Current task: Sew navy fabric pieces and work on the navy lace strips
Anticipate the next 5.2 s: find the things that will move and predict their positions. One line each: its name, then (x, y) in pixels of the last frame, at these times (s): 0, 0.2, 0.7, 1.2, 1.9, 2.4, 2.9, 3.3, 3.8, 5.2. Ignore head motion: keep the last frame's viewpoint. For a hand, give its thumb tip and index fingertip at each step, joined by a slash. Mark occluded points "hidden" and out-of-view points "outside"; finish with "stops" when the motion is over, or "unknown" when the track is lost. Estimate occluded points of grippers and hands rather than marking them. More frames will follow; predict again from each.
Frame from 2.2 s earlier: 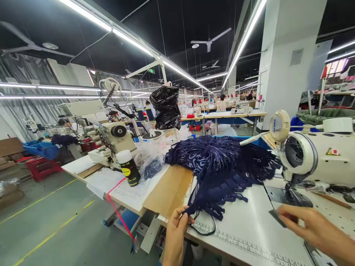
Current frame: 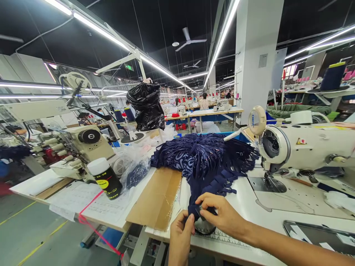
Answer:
small flat gray metal plate: (203, 207) (203, 206) (204, 203) (206, 200) (206, 202) (206, 202) (206, 203) (208, 201) (208, 199) hidden
left hand: (194, 214)/(193, 226) (195, 214)/(196, 225) (193, 213)/(194, 222) (190, 213)/(193, 219) (191, 215)/(191, 209) (190, 216)/(191, 209) (196, 214)/(192, 215) (207, 211)/(207, 208) (195, 207)/(196, 212) (195, 205)/(194, 210)
right hand: (203, 211)/(209, 217) (206, 207)/(210, 213) (208, 202)/(210, 211) (204, 197)/(211, 205) (204, 199)/(210, 207) (205, 199)/(212, 208) (203, 199)/(211, 208) (204, 198)/(209, 207) (205, 196)/(211, 203) (211, 198)/(214, 206)

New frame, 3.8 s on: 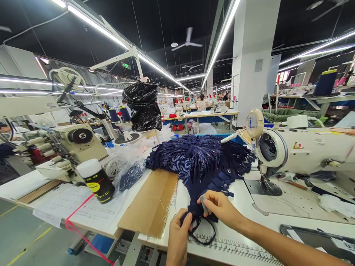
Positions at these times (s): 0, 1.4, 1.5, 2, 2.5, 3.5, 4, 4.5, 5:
small flat gray metal plate: (205, 204) hidden hidden hidden (203, 201) (205, 196) (204, 198) (204, 196) (205, 194)
left hand: (192, 212)/(192, 218) (192, 211)/(190, 216) (192, 211)/(190, 216) (192, 212)/(191, 216) (194, 211)/(191, 219) (195, 206)/(196, 207) (197, 206)/(196, 207) (197, 207)/(197, 207) (194, 204)/(194, 204)
right hand: (202, 201)/(208, 208) (208, 203)/(211, 211) (208, 204)/(211, 212) (207, 205)/(212, 212) (206, 201)/(209, 210) (205, 194)/(213, 200) (203, 197)/(210, 202) (206, 198)/(208, 206) (206, 192)/(213, 199)

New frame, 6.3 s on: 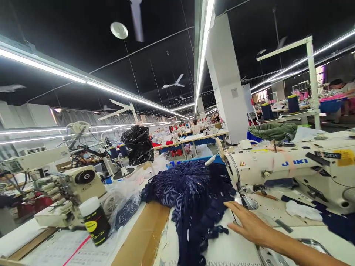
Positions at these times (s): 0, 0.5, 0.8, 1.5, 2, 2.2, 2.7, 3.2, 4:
bundle of navy lace fabric pieces: hidden (192, 209) (186, 201) (188, 195) (187, 196) (187, 197) (188, 200) (188, 198) (189, 196)
right hand: (230, 223)/(223, 206) (209, 210)/(212, 196) (191, 191)/(194, 183) (224, 218)/(215, 210) (216, 215)/(218, 220) (217, 216)/(221, 221) (217, 216)/(222, 221) (221, 223)/(223, 224) (225, 222)/(226, 224)

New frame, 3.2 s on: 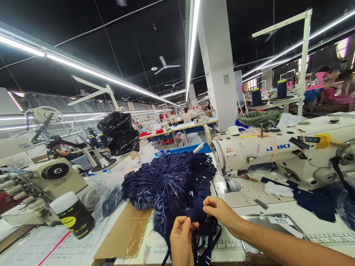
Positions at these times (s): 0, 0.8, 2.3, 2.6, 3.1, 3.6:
left hand: (192, 218)/(187, 222) (191, 215)/(190, 222) (192, 216)/(191, 219) (192, 217)/(191, 219) (193, 217)/(190, 220) (171, 206)/(173, 211)
right hand: (204, 210)/(206, 211) (207, 209)/(209, 210) (208, 207)/(211, 210) (208, 208)/(212, 211) (209, 207)/(211, 211) (221, 219)/(218, 227)

